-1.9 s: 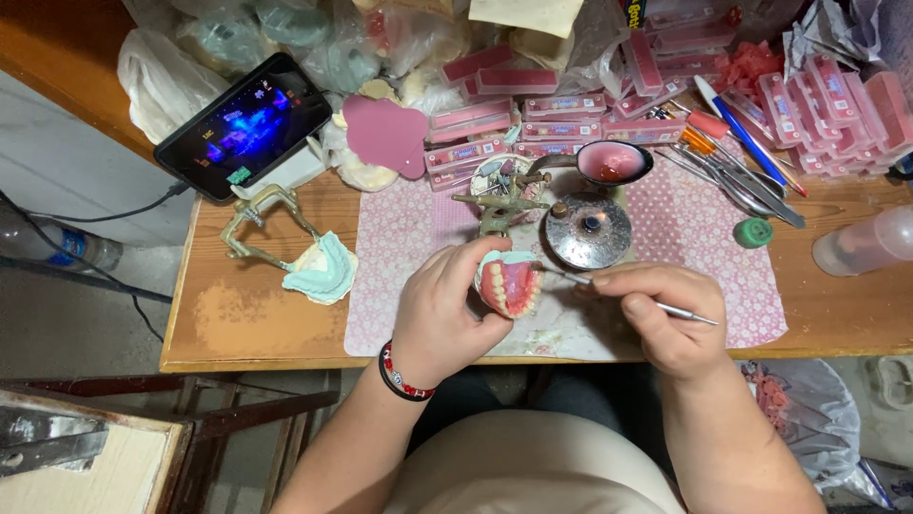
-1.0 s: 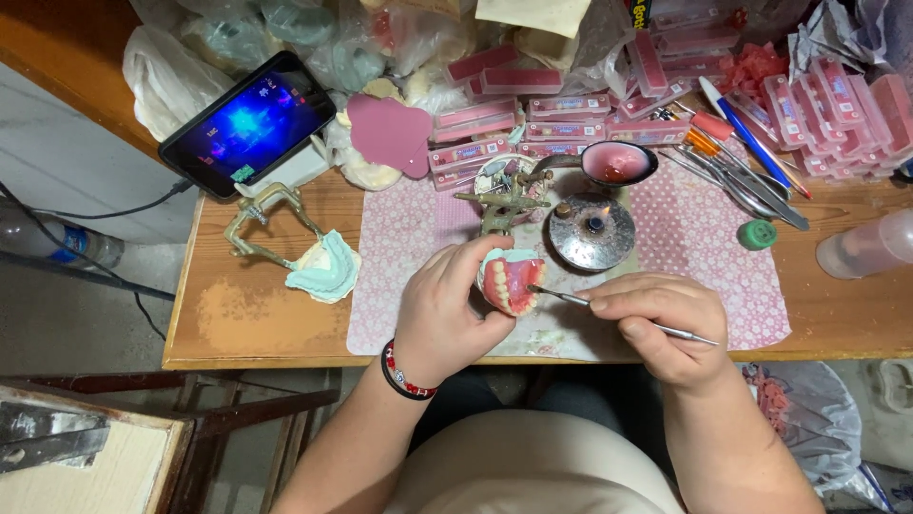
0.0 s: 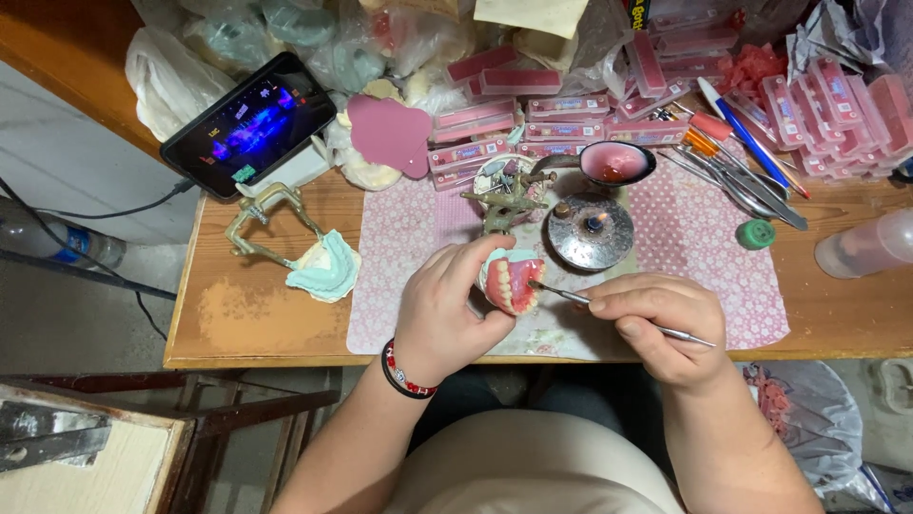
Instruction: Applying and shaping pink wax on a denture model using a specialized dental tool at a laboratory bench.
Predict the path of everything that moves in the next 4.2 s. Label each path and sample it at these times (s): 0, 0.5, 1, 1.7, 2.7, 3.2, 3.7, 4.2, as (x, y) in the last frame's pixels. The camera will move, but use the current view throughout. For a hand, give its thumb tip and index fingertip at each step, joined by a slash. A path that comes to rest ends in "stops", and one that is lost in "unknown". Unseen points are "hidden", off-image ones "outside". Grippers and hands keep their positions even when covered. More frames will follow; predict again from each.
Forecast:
metal dental wax spatula: (622, 314) (625, 317) (677, 244) (683, 246) (681, 247) (625, 307) (624, 311) (620, 323)
right hand: (623, 320)/(594, 312) (630, 327)/(598, 319) (692, 234)/(661, 229) (697, 235)/(668, 230) (695, 238)/(667, 233) (619, 313)/(589, 301) (624, 321)/(593, 305) (619, 336)/(587, 325)

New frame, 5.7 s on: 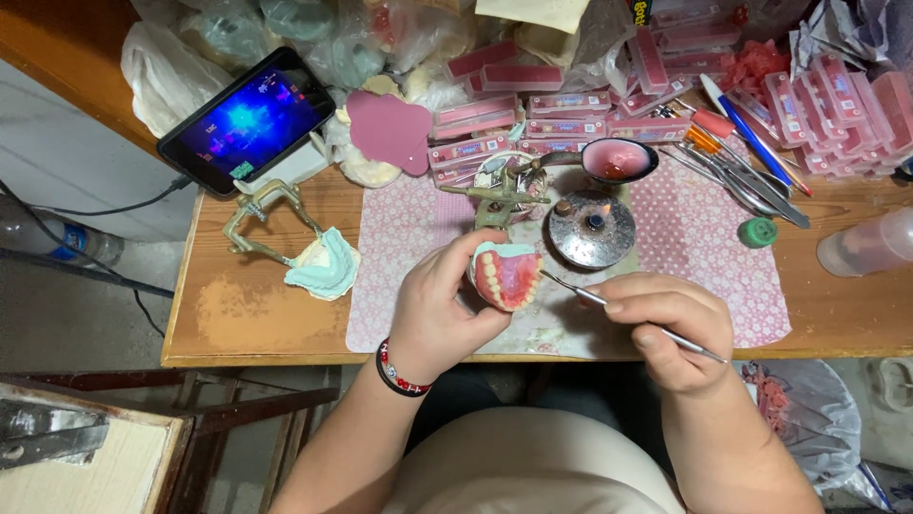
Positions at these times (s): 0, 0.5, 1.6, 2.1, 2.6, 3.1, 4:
metal dental wax spatula: (632, 316) (622, 313) (668, 252) (620, 282) (621, 281) (616, 302) (677, 242)
right hand: (643, 337)/(610, 314) (624, 335)/(593, 302) (681, 244)/(650, 243) (623, 292)/(607, 280) (628, 291)/(609, 280) (614, 316)/(596, 301) (681, 234)/(666, 231)

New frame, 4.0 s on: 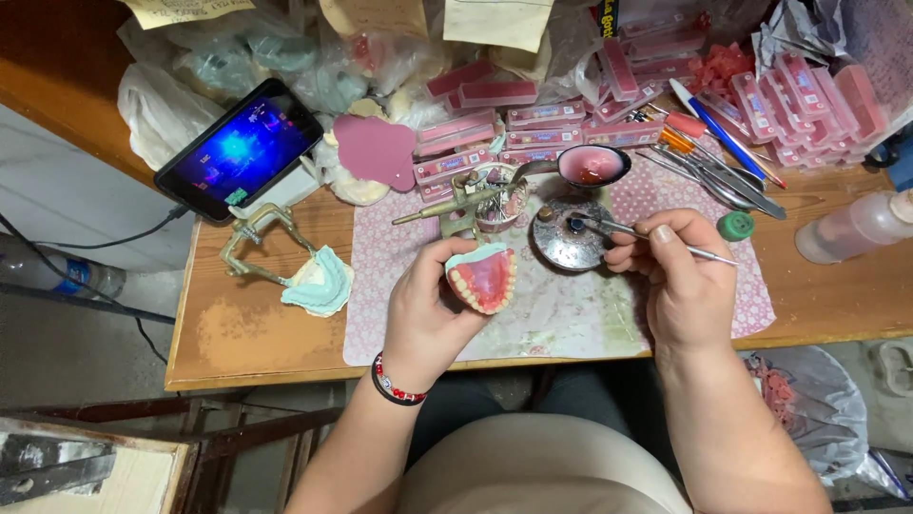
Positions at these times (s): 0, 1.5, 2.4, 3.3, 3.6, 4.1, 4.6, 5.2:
pink wax denture model on articulator arm: (481, 271) (473, 267) (487, 263) (490, 265) (492, 267) (494, 267) stops
metal dental wax spatula: (653, 240) (656, 242) (656, 241) (658, 242) (658, 242) (659, 242) (626, 294) (605, 311)
left hand: (494, 299)/(468, 247) (494, 304)/(469, 240) (495, 299)/(473, 239) (493, 301)/(482, 241) (494, 300)/(486, 238) (492, 301)/(486, 241) stops
right hand: (656, 232)/(642, 230) (664, 233)/(644, 232) (667, 236)/(646, 231) (667, 236)/(646, 230) (668, 237)/(646, 231) (668, 237)/(646, 231) (629, 304)/(592, 290) (608, 318)/(577, 311)

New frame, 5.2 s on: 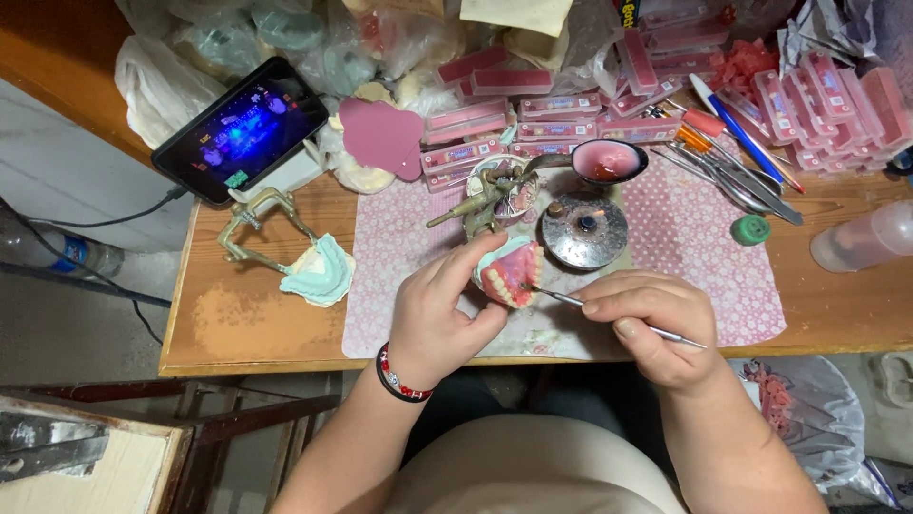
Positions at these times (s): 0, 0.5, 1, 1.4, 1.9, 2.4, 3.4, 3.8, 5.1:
metal dental wax spatula: (616, 316) (604, 313) (609, 317) (615, 320) (617, 323) (604, 322) (615, 305) (613, 305) (671, 244)
left hand: (491, 296)/(501, 241) (492, 298)/(503, 242) (491, 299)/(502, 239) (491, 298)/(498, 236) (491, 298)/(498, 236) (494, 299)/(502, 236) (497, 314)/(513, 240) (497, 314)/(513, 244) (504, 305)/(489, 245)
right hand: (619, 323)/(586, 314) (611, 322)/(578, 313) (618, 329)/(581, 315) (622, 333)/(588, 317) (625, 332)/(590, 322) (615, 334)/(581, 319) (618, 313)/(592, 303) (614, 315)/(587, 302) (678, 233)/(662, 233)

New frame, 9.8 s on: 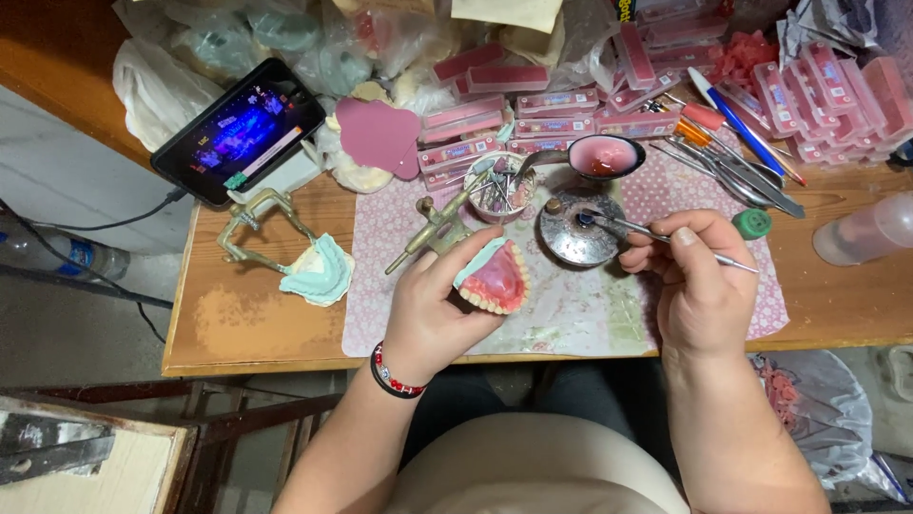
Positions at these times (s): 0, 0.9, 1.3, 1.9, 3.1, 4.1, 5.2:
metal dental wax spatula: (668, 241) (603, 321) (605, 322) (607, 319) (622, 318) stops
left hand: (494, 302)/(499, 234) (507, 312)/(497, 235) (507, 314)/(497, 238) (514, 320)/(503, 243) (516, 319)/(510, 245) (497, 319)/(504, 249) (499, 322)/(503, 257)
right hand: (678, 232)/(663, 229) (611, 323)/(574, 319) (616, 325)/(579, 322) (615, 324)/(580, 326) (626, 319)/(591, 318) (629, 325)/(603, 315) (625, 325)/(592, 318)

